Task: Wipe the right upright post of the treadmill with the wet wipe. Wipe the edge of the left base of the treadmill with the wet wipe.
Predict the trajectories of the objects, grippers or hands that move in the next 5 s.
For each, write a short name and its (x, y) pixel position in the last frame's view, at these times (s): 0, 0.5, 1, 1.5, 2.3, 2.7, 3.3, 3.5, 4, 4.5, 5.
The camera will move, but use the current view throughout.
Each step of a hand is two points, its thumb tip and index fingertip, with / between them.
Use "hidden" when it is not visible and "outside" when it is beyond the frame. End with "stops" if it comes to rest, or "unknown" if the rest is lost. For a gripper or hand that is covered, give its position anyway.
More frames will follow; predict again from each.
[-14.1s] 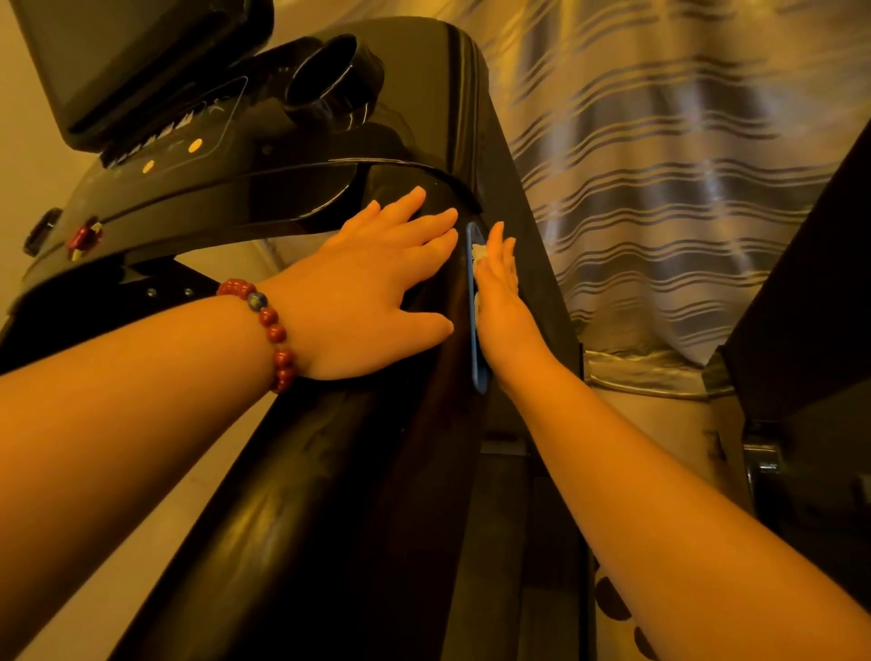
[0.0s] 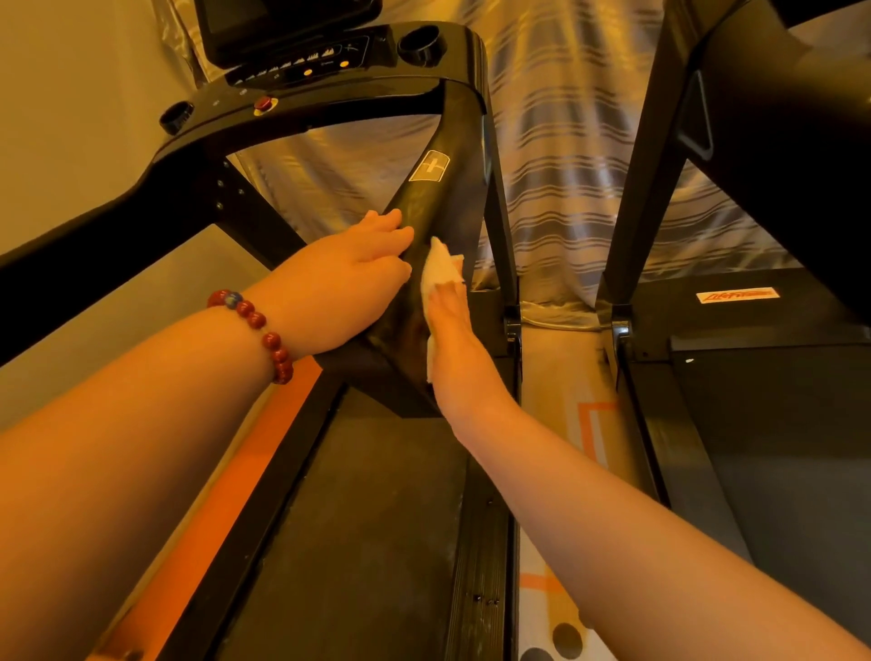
white wet wipe: hidden hidden (436, 313) (441, 375) (441, 538) (404, 633) outside outside outside outside outside
left hand: (401, 256)/(413, 220) (391, 270)/(406, 226) (374, 264)/(390, 215) (373, 274)/(388, 229) (350, 491)/(321, 437) (370, 641)/(355, 591) outside outside outside outside outside

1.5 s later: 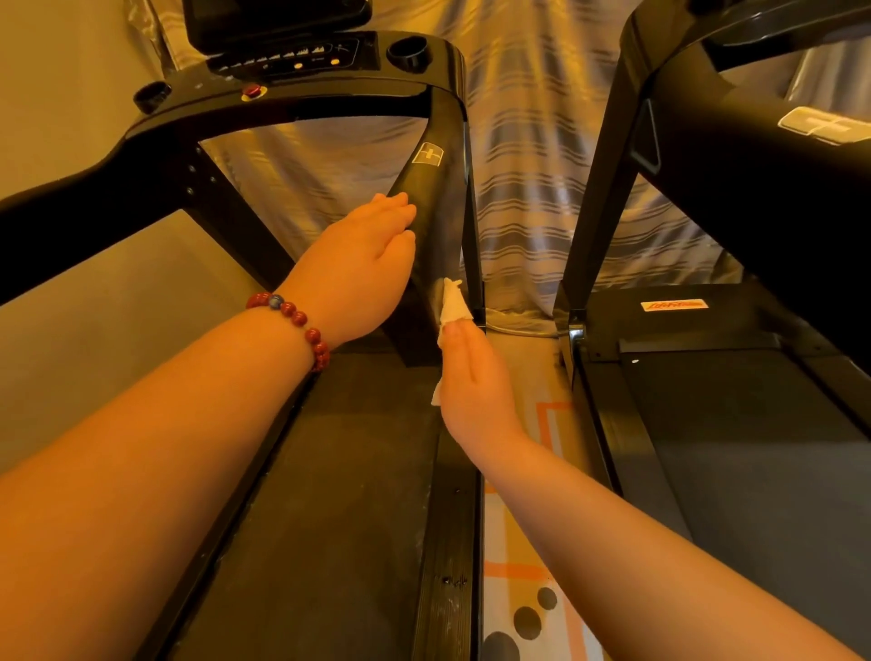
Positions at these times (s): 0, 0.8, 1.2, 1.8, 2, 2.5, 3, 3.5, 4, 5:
white wet wipe: (450, 320) (439, 477) (399, 574) outside outside outside outside outside outside (132, 297)
left hand: (403, 222)/(412, 189) (362, 428)/(332, 383) (368, 582)/(349, 542) outside outside outside outside outside outside (93, 302)/(95, 302)
right hand: (447, 332)/(426, 338) (444, 501)/(431, 483) (412, 594)/(379, 563) outside outside outside outside outside outside (131, 296)/(128, 299)

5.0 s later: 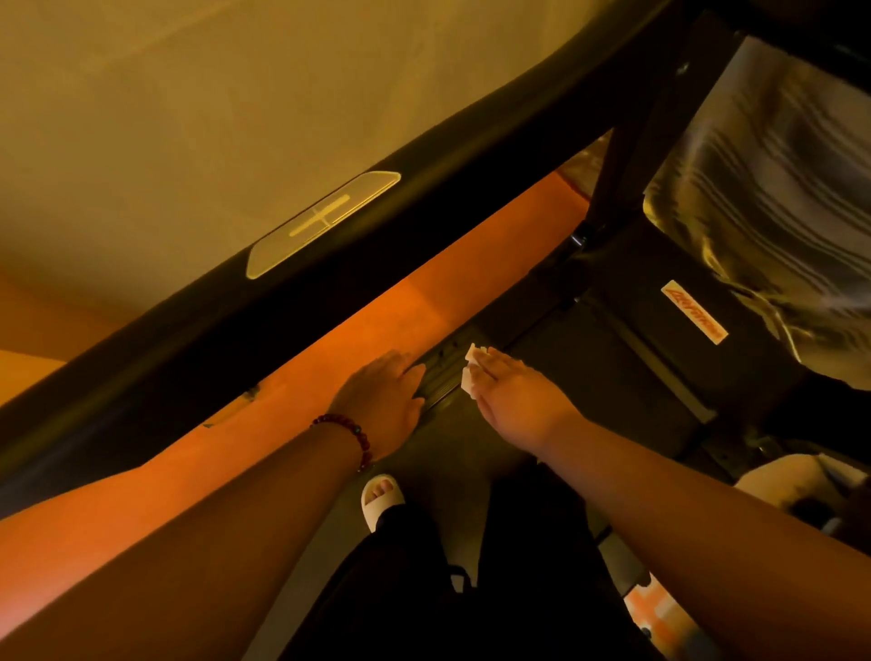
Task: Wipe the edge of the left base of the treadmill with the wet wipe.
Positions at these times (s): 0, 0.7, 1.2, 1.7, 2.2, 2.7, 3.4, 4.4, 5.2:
white wet wipe: (471, 371) (532, 316) (507, 325) (510, 308) (536, 289) (557, 270) (568, 259) (567, 256) (558, 269)
left hand: (425, 390)/(424, 350) (502, 318)/(492, 291) (483, 332)/(475, 311) (497, 318)/(490, 301) (526, 293)/(521, 277) (542, 285)/(537, 268) stops
right hand: (473, 387)/(462, 355) (538, 326)/(523, 308) (518, 339)/(503, 318) (513, 313)/(506, 302) (540, 294)/(531, 284) (563, 279)/(553, 263) (555, 269)/(554, 253) (552, 267)/(555, 248) (547, 281)/(544, 264)

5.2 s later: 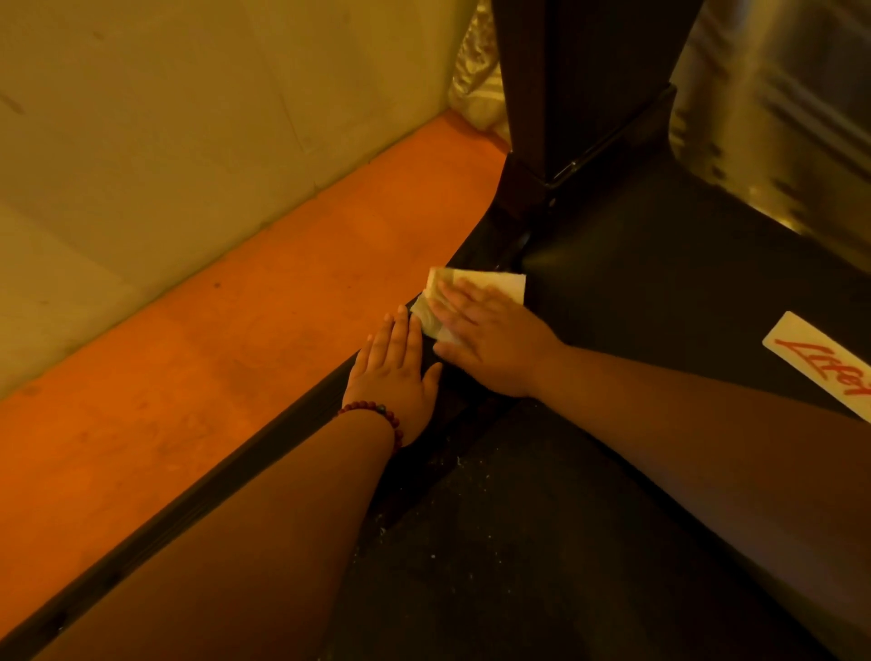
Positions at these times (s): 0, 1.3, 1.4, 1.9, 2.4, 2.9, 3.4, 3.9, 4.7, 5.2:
white wet wipe: (467, 300) (483, 270) (475, 278) (458, 307) (464, 314) (482, 342) (483, 335) (497, 313) (477, 297) (505, 250)
left hand: (437, 358)/(410, 309) (434, 359)/(410, 311) (435, 359)/(411, 311) (434, 359)/(410, 311) (435, 359)/(411, 312) (459, 338)/(451, 291) (440, 312)/(444, 311) (432, 343)/(409, 298) (432, 351)/(407, 306) (431, 353)/(407, 306)
right hand: (435, 341)/(428, 288) (459, 301)/(474, 244) (448, 310)/(468, 253) (470, 306)/(453, 275) (476, 334)/(473, 300) (479, 312)/(480, 305) (476, 306)/(481, 285) (462, 349)/(451, 288) (437, 326)/(433, 275) (460, 276)/(467, 222)

